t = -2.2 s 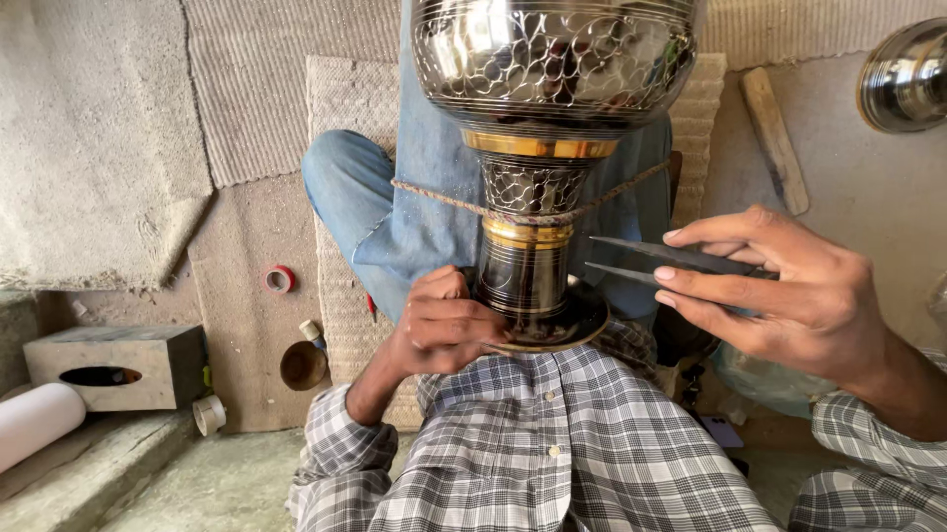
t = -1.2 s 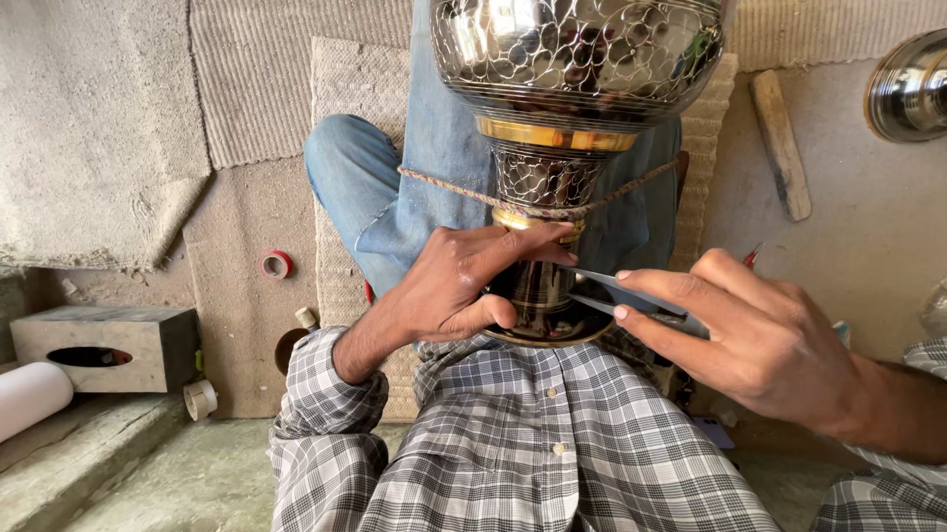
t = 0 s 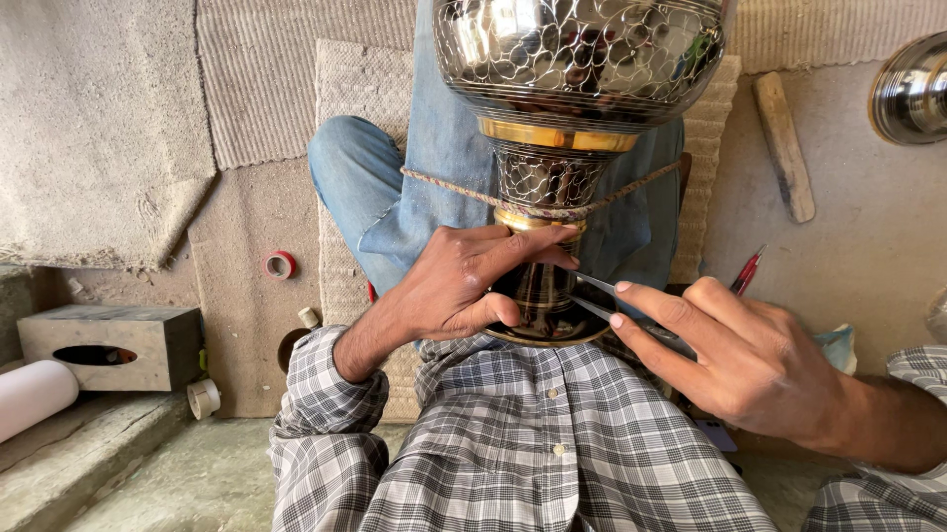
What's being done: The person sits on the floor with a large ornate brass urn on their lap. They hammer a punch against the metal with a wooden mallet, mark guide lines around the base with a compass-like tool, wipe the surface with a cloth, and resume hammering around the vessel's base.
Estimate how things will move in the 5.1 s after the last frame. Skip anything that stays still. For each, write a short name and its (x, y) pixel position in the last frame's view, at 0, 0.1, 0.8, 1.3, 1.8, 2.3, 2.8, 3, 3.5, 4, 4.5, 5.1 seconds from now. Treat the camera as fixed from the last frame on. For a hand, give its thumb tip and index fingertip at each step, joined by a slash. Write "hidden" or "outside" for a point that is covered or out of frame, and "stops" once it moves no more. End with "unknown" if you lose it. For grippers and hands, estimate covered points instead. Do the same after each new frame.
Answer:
dark metal compass dividers: (639, 316) (639, 316) (638, 305) (617, 320) (555, 282) (563, 301) (600, 297) (648, 277) (709, 259) (692, 273) (620, 309) (613, 312)
left hand: (514, 325)/(566, 224) (514, 325)/(567, 223) (552, 299)/(578, 277) (542, 304)/(569, 283) (565, 271)/(582, 279) (566, 283)/(558, 275) (559, 277)/(577, 268) (586, 361)/(597, 335) (579, 320)/(574, 317) (493, 322)/(483, 323) (483, 364)/(519, 225) (490, 358)/(542, 224)
right hand: (666, 341)/(628, 315) (663, 342)/(628, 315) (668, 276)/(615, 308) (647, 299)/(606, 318) (599, 326)/(575, 291) (579, 334)/(568, 308) (664, 345)/(639, 318) (651, 302)/(636, 289) (691, 292)/(689, 270) (675, 310)/(671, 288) (654, 337)/(610, 314) (647, 348)/(610, 316)

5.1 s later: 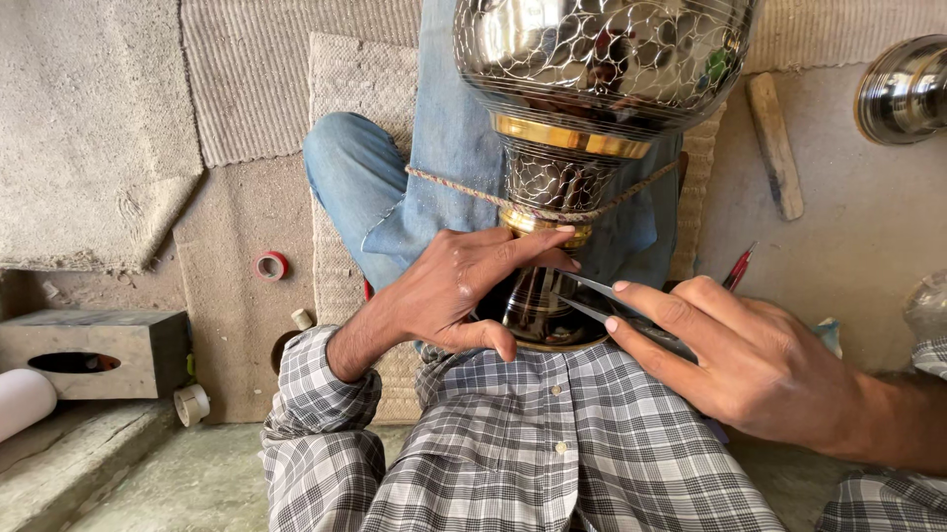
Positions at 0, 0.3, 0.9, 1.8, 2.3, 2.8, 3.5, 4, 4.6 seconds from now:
dark metal compass dividers: (629, 313) (627, 319) (623, 319) (609, 307) (606, 319) (569, 308) (516, 292) (528, 302) (675, 264)
left hand: (509, 362)/(559, 225) (510, 360)/(560, 227) (508, 361)/(557, 228) (549, 308)/(565, 285) (545, 319)/(554, 300) (550, 256)/(562, 264) (546, 285)/(566, 301) (541, 281)/(576, 301) (472, 212)/(484, 204)
right hand: (663, 349)/(627, 317) (656, 352)/(624, 322) (656, 357)/(624, 324) (667, 288)/(613, 317) (658, 296)/(611, 330) (597, 318)/(575, 299) (553, 325)/(546, 308) (550, 338)/(536, 303) (685, 278)/(669, 272)

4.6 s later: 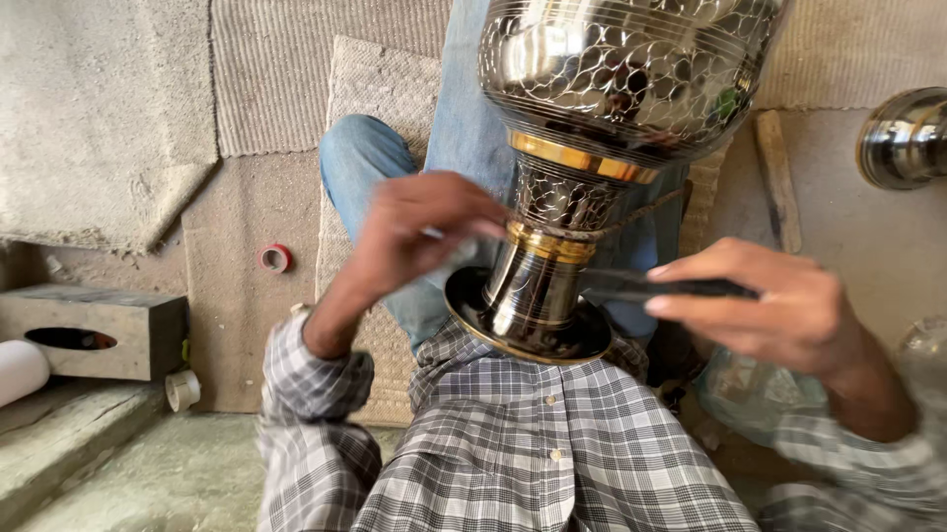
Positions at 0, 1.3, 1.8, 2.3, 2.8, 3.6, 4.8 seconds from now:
dark metal compass dividers: (673, 288) hidden (818, 244) stops
metal punch with red band: hidden (554, 246) (608, 255) (598, 247) (608, 251) (627, 274) (589, 228)
dark wooden mallet stick: hidden (717, 246) (809, 282) (825, 247) (817, 196) (715, 271) (770, 212)
left hand: (481, 222)/(493, 216) (560, 272)/(561, 244) (594, 282)/(607, 228) (579, 273)/(591, 213) (581, 273)/(601, 217) (578, 271)/(645, 241) (576, 255)/(578, 203)
right hand: (682, 302)/(667, 295) (722, 224)/(743, 200) (732, 313)/(779, 249) (740, 295)/(764, 286) (770, 258)/(766, 247) (751, 322)/(798, 267) (737, 293)/(786, 203)

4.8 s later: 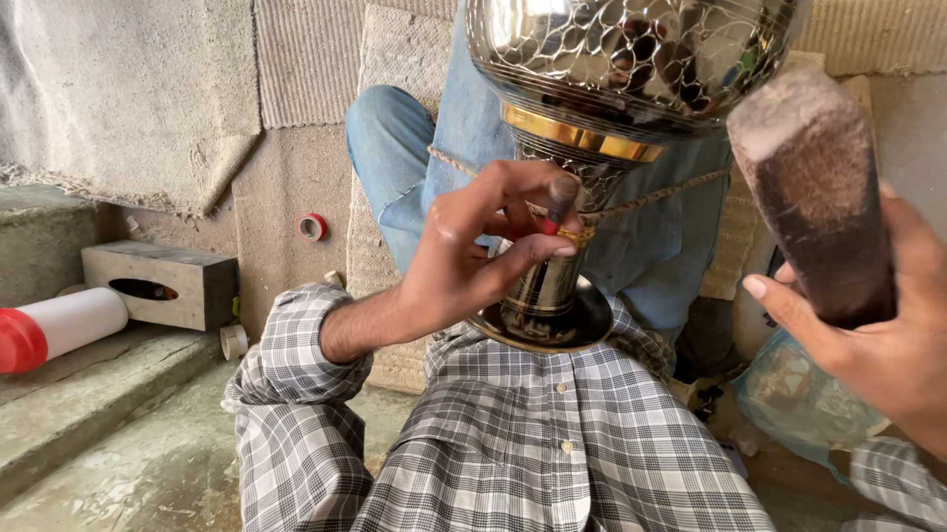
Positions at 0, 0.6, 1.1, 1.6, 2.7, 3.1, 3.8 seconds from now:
metal punch with red band: (555, 211) (589, 234) (593, 238) (615, 254) (579, 232) (566, 229) (541, 240)
dark wooden mallet stick: (817, 199) (769, 213) (871, 208) (734, 241) (746, 252) (760, 159) (718, 229)
left hand: (565, 240)/(564, 183) (587, 258)/(608, 207) (588, 259)/(612, 209) (594, 276)/(651, 225) (579, 251)/(593, 200) (567, 254)/(566, 214) (561, 262)/(528, 232)
right hand: (767, 291)/(836, 189) (781, 287)/(852, 216) (797, 292)/(810, 261) (752, 306)/(794, 249) (758, 298)/(826, 249) (800, 262)/(793, 185) (821, 268)/(795, 202)

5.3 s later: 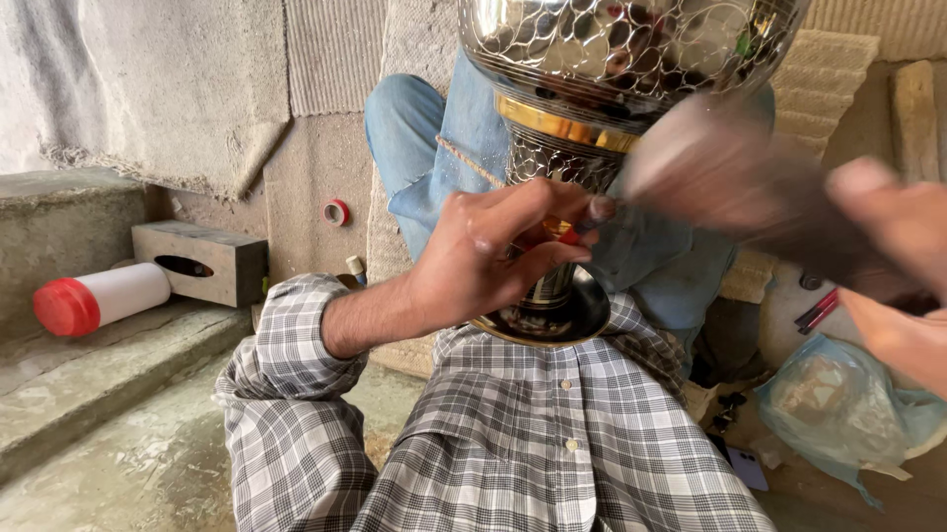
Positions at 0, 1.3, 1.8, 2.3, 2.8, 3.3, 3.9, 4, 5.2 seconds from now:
metal punch with red band: (580, 223) (608, 242) (597, 248) (527, 219) (515, 225) (555, 231) (610, 256) (626, 273) (600, 260)
dark wooden mallet stick: (769, 204) (755, 296) (858, 259) (882, 104) (696, 173) (786, 177) (778, 240) (854, 272) (889, 322)
left hand: (582, 250)/(580, 206) (585, 262)/(641, 220) (573, 258)/(616, 220) (533, 246)/(528, 202) (532, 246)/(512, 204) (558, 262)/(547, 217) (583, 280)/(626, 238) (596, 291)/(653, 257) (572, 270)/(620, 234)
right hand: (848, 282)/(815, 206) (742, 328)/(797, 288) (803, 291)/(793, 270) (844, 239)/(851, 216) (812, 265)/(739, 162) (831, 249)/(809, 183) (784, 314)/(820, 266) (765, 327)/(826, 274) (792, 311)/(823, 296)

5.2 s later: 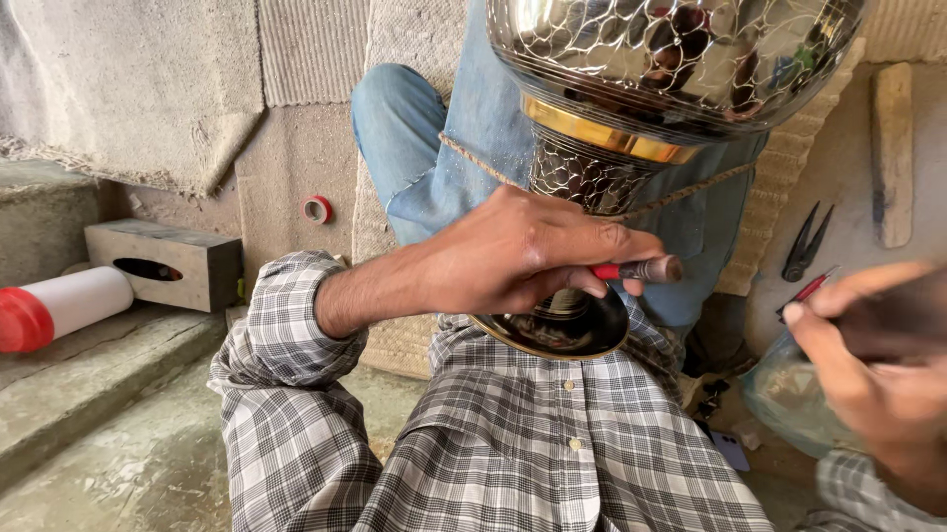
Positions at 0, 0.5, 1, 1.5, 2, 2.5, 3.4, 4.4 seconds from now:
metal punch with red band: (629, 270) (560, 248) (548, 254) (439, 190) (451, 202) (477, 255) (587, 227) (632, 243)
dark wooden mallet stick: (895, 322) (734, 206) (741, 204) (720, 243) (752, 324) (746, 304) (830, 329) (863, 230)
left hand: (596, 279)/(653, 244) (564, 270)/(558, 230) (558, 275)/(534, 245) (492, 218)/(440, 189) (489, 218)/(447, 186) (510, 266)/(484, 236) (586, 257)/(600, 188) (615, 265)/(656, 207)
right hand: (799, 311)/(830, 297) (814, 253)/(778, 170) (873, 253)/(810, 215) (751, 323)/(763, 224) (623, 373)/(658, 311) (635, 359)/(666, 297) (681, 274)/(770, 245) (835, 329)/(854, 252)

